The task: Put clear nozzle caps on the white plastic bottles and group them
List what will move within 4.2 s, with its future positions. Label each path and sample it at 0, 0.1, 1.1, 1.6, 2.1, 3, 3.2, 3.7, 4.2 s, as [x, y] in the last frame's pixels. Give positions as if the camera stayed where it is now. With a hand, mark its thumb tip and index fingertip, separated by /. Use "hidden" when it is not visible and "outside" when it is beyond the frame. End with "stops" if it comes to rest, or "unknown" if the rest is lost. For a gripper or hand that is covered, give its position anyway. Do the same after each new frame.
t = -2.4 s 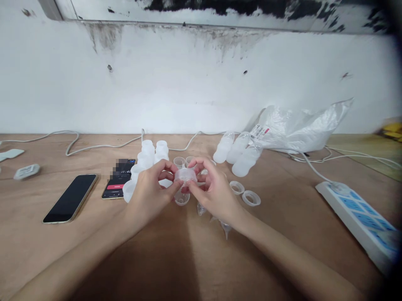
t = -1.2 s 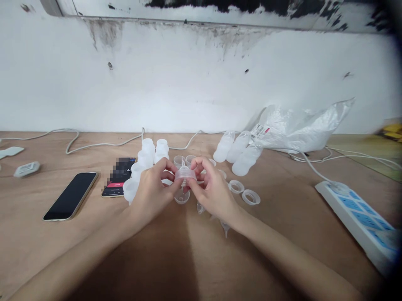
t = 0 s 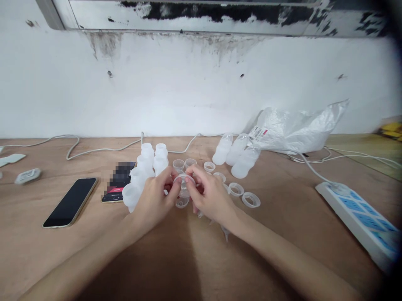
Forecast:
translucent screw collar ring: [183, 182] [183, 182] [183, 181] [190, 169] [190, 166] [193, 164] stops
clear pointed nozzle tip: [183, 179] [183, 180] [182, 178] [187, 160] [190, 157] [199, 158] [200, 160] [203, 164] [200, 163]
white plastic bottle: [131, 197] [131, 197] [131, 197] [136, 201] [143, 212] [175, 181] [174, 187] [179, 182] [177, 181]
left hand: [182, 180]/[179, 188] [182, 179]/[178, 188] [180, 183]/[177, 186] [141, 204]/[124, 194] [149, 214]/[139, 202] [183, 188]/[180, 179] [184, 186]/[183, 183] [187, 191]/[180, 176] [185, 190]/[179, 173]
right hand: [186, 180]/[188, 186] [186, 180]/[188, 186] [185, 182]/[184, 185] [190, 171]/[182, 155] [195, 160]/[188, 157] [196, 168]/[195, 158] [197, 171]/[195, 159] [190, 167]/[191, 161] [192, 170]/[182, 160]

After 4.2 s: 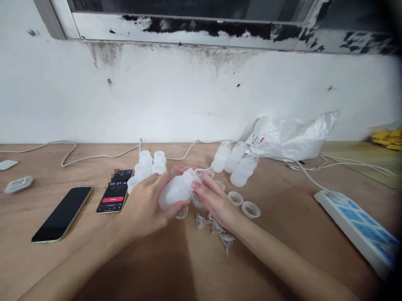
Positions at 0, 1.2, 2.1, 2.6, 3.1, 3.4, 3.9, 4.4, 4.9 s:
translucent screw collar ring: [193, 178] [197, 178] [201, 182] [190, 175] [193, 179] [191, 180] [195, 180] [185, 168] [177, 161]
clear pointed nozzle tip: [200, 174] [203, 174] [207, 176] [196, 169] [199, 173] [197, 175] [202, 173] [190, 160] [181, 154]
white plastic bottle: [176, 192] [178, 194] [180, 197] [173, 190] [174, 206] [175, 192] [178, 204] [174, 186] [164, 178]
left hand: [184, 202]/[178, 183] [186, 206]/[188, 175] [190, 212]/[191, 173] [185, 200]/[179, 168] [185, 203]/[180, 186] [186, 203]/[177, 188] [192, 204]/[186, 189] [185, 193]/[170, 180] [176, 185]/[161, 173]
right hand: [192, 182]/[181, 170] [204, 172]/[194, 170] [194, 191]/[194, 177] [192, 183]/[193, 159] [195, 188]/[185, 171] [187, 187]/[185, 174] [195, 184]/[185, 164] [185, 195]/[184, 167] [181, 221]/[177, 199]

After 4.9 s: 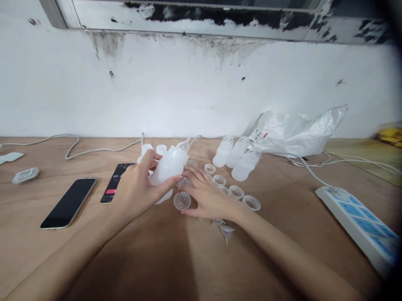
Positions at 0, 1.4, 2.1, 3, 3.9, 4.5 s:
translucent screw collar ring: [180, 153] [198, 181] [195, 187] [268, 145] [232, 150] [235, 153]
clear pointed nozzle tip: [184, 145] [209, 181] [207, 188] [290, 139] [237, 143] [239, 145]
white plastic bottle: [166, 169] [176, 187] [174, 190] [241, 155] [228, 165] [228, 166]
clear dome cover cap: [182, 201] [210, 182] [207, 188] [288, 139] [238, 142] [239, 145]
left hand: [179, 176]/[164, 165] [184, 195]/[185, 177] [185, 199]/[185, 188] [187, 198]/[182, 172] [182, 203]/[189, 191] [182, 207]/[191, 192]
right hand: [183, 211]/[179, 191] [195, 196]/[189, 171] [189, 205]/[184, 179] [258, 148]/[261, 132] [230, 157]/[230, 144] [229, 211]/[221, 192]

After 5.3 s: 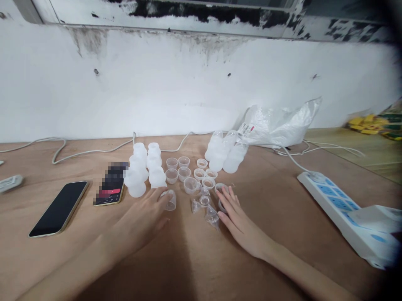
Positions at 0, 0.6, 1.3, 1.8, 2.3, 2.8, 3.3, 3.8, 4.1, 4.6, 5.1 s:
clear dome cover cap: [169, 200] [174, 197] [174, 191] stops
translucent screw collar ring: [246, 194] [246, 194] [246, 194] [246, 194] [223, 202] [201, 211] [173, 196] [178, 204] [178, 208] stops
clear pointed nozzle tip: [214, 220] [214, 220] [214, 220] [214, 220] [214, 220] [210, 214] [209, 210] [213, 213] [217, 215] [206, 218] [213, 218]
left hand: [164, 211]/[174, 197] [169, 188]/[178, 187] [170, 176]/[170, 174] [160, 175]/[159, 169] [172, 225]/[177, 222] [186, 236]/[187, 203] [177, 211]/[174, 194] [182, 218]/[178, 200] stops
right hand: [219, 212]/[216, 190] [207, 189]/[199, 177] [182, 192]/[179, 194] [179, 193]/[178, 190] [225, 206]/[221, 202] [212, 220]/[208, 222] [210, 218]/[212, 208] [217, 222]/[209, 209] [225, 220]/[207, 200] [210, 219]/[196, 208] [211, 212]/[201, 215]

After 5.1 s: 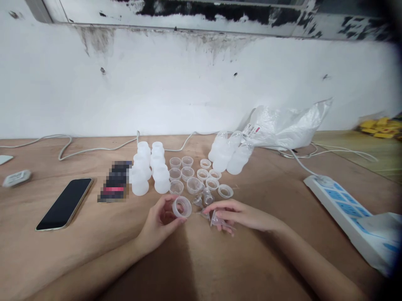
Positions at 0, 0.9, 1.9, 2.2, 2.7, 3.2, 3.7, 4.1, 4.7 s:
translucent screw collar ring: [182, 207] [181, 170] [179, 165] [178, 164] [179, 165] [180, 167] [179, 173] [179, 169] [178, 168]
clear pointed nozzle tip: [217, 219] [185, 164] [181, 163] [179, 162] [179, 161] [180, 163] [179, 171] [179, 167] [178, 167]
left hand: [185, 218]/[181, 201] [189, 180]/[179, 165] [182, 171]/[178, 159] [180, 170]/[178, 159] [179, 168]/[176, 166] [178, 170]/[176, 168] [178, 173]/[174, 175] [183, 172]/[175, 170] [181, 173]/[173, 170]
right hand: [215, 213]/[204, 215] [189, 169]/[182, 162] [187, 166]/[187, 159] [184, 170]/[179, 157] [185, 168]/[182, 163] [185, 170]/[180, 164] [182, 172]/[179, 173] [182, 174]/[180, 165] [180, 174]/[184, 166]

